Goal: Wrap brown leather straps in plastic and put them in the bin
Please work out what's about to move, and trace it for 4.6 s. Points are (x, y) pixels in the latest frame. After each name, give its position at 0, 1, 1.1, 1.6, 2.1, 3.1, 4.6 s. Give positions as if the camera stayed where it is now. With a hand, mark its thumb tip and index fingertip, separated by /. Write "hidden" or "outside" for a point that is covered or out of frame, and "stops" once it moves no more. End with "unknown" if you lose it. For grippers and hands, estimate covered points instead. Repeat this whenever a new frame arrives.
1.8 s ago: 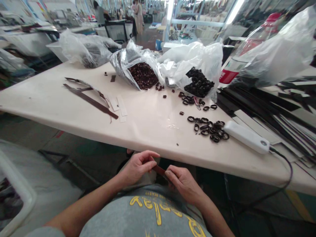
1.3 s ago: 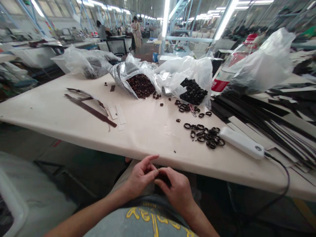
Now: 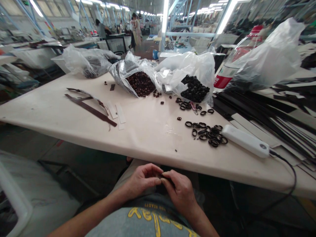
brown leather strap with plastic sleeve: (162, 177) (163, 176) (164, 175) (195, 154) (199, 150) (197, 151) (180, 162)
small brown buckle: (179, 118) (179, 118) (179, 118) (179, 118) (179, 118) (180, 119) (175, 157)
left hand: (162, 181)/(162, 174) (159, 173)/(159, 177) (160, 172)/(160, 176) (162, 151)/(163, 148) (171, 150)/(170, 134) (179, 120)/(180, 120) (173, 158)/(172, 155)
right hand: (163, 179)/(161, 179) (164, 178)/(162, 178) (165, 177)/(164, 178) (194, 156)/(191, 158) (197, 150)/(194, 154) (196, 151)/(193, 153) (184, 166)/(181, 174)

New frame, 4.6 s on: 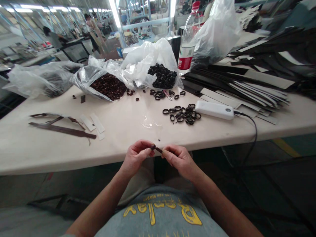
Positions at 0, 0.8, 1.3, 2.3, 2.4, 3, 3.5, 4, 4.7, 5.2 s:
brown leather strap with plastic sleeve: (159, 150) (157, 152) (157, 151) (157, 150) (157, 151) (155, 151) (155, 152) (156, 157) (155, 157) (155, 159)
small brown buckle: (153, 147) (151, 148) (149, 148) (152, 147) (152, 147) (151, 149) (150, 150) hidden hidden (152, 158)
left hand: (152, 149)/(152, 146) (152, 153)/(154, 144) (150, 150)/(151, 148) (152, 149)/(149, 150) (152, 149)/(149, 150) (151, 151)/(148, 154) (153, 153)/(152, 149) (156, 156)/(157, 153) (154, 159)/(155, 155) (154, 165)/(155, 155)
right hand: (162, 152)/(163, 160) (160, 153)/(161, 161) (159, 154)/(160, 158) (161, 153)/(164, 157) (161, 153)/(164, 157) (159, 153)/(162, 157) (157, 155)/(161, 159) (157, 158)/(160, 162) (156, 159)/(159, 163) (155, 162)/(159, 171)

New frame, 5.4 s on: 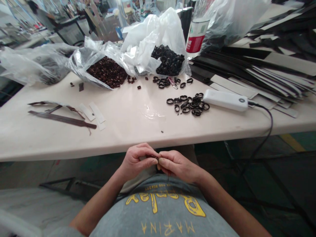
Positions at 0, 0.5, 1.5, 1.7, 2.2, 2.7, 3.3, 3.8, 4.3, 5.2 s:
left hand: (157, 160)/(160, 156) (158, 165)/(159, 159) (152, 156)/(153, 152) (151, 156)/(152, 153) (152, 154)/(152, 152) (153, 154)/(152, 152) (154, 161)/(155, 159) (157, 155)/(157, 149) (152, 153)/(153, 151) (158, 155)/(159, 150)
right hand: (156, 159)/(160, 170) (155, 161)/(161, 169) (159, 159)/(161, 163) (156, 164)/(161, 164) (156, 163)/(162, 164) (155, 162)/(162, 164) (157, 160)/(164, 168) (157, 155)/(160, 161) (156, 157)/(159, 160) (158, 156)/(161, 163)

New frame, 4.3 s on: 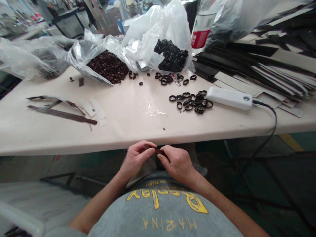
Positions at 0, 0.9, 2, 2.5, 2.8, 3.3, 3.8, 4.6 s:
left hand: (154, 150)/(156, 148) (160, 152)/(161, 148) (157, 161)/(160, 153) (156, 154)/(160, 153) (159, 159)/(160, 154) (159, 158)/(159, 154) (151, 153)/(152, 151) (157, 155)/(159, 148)
right hand: (159, 154)/(161, 157) (161, 153)/(163, 160) (160, 156)/(162, 168) (160, 154)/(161, 165) (159, 155)/(162, 165) (159, 155)/(162, 165) (160, 160)/(159, 164) (160, 144)/(159, 157)

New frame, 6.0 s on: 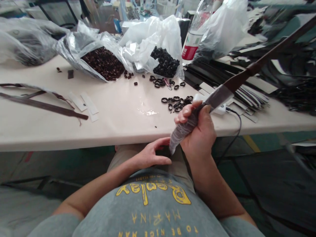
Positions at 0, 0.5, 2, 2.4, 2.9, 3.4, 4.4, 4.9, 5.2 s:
brown leather strap with plastic sleeve: (217, 97) (214, 123) (156, 157) (150, 147) (136, 145) (142, 152) (139, 154) (140, 157) (140, 160)
left hand: (172, 163)/(174, 141) (155, 146)/(162, 146) (150, 163)/(158, 150) (124, 157)/(125, 157) (111, 147)/(113, 144) (119, 152)/(120, 150) (137, 152)/(136, 146) (138, 160)/(141, 154) (138, 162)/(141, 160)
right hand: (207, 100)/(194, 105) (237, 105)/(226, 107) (152, 155)/(150, 151) (154, 143)/(154, 142) (138, 149)/(144, 147) (150, 154)/(150, 154) (136, 157)/(141, 158) (140, 159)/(143, 164) (140, 161)/(143, 165)

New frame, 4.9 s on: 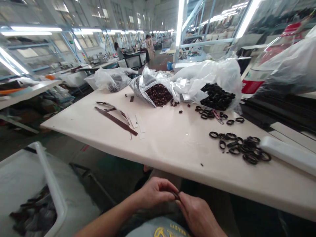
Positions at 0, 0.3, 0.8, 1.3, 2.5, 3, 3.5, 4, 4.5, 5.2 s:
brown leather strap with plastic sleeve: (177, 196) (175, 199) (195, 189) (237, 161) (204, 180) (196, 180) (194, 183) (192, 186) (187, 188) (185, 190)
small brown buckle: (181, 112) (181, 112) (181, 112) (181, 112) (180, 159) (188, 171) (188, 178) (185, 182) (177, 179) (176, 181)
left hand: (175, 199)/(179, 193) (174, 201)/(177, 200) (179, 184)/(181, 186) (180, 113)/(182, 111) (183, 158)/(182, 158) (191, 174)/(188, 169) (192, 184)/(190, 177) (194, 192)/(192, 182) (181, 180)/(179, 177) (182, 189)/(180, 183)
right hand: (177, 198)/(178, 206) (176, 201)/(177, 208) (199, 193)/(198, 201) (234, 162)/(232, 171) (206, 185)/(209, 199) (198, 184)/(198, 194) (195, 186)/(194, 193) (192, 189)/(192, 200) (187, 198)/(191, 199) (183, 197)/(188, 203)

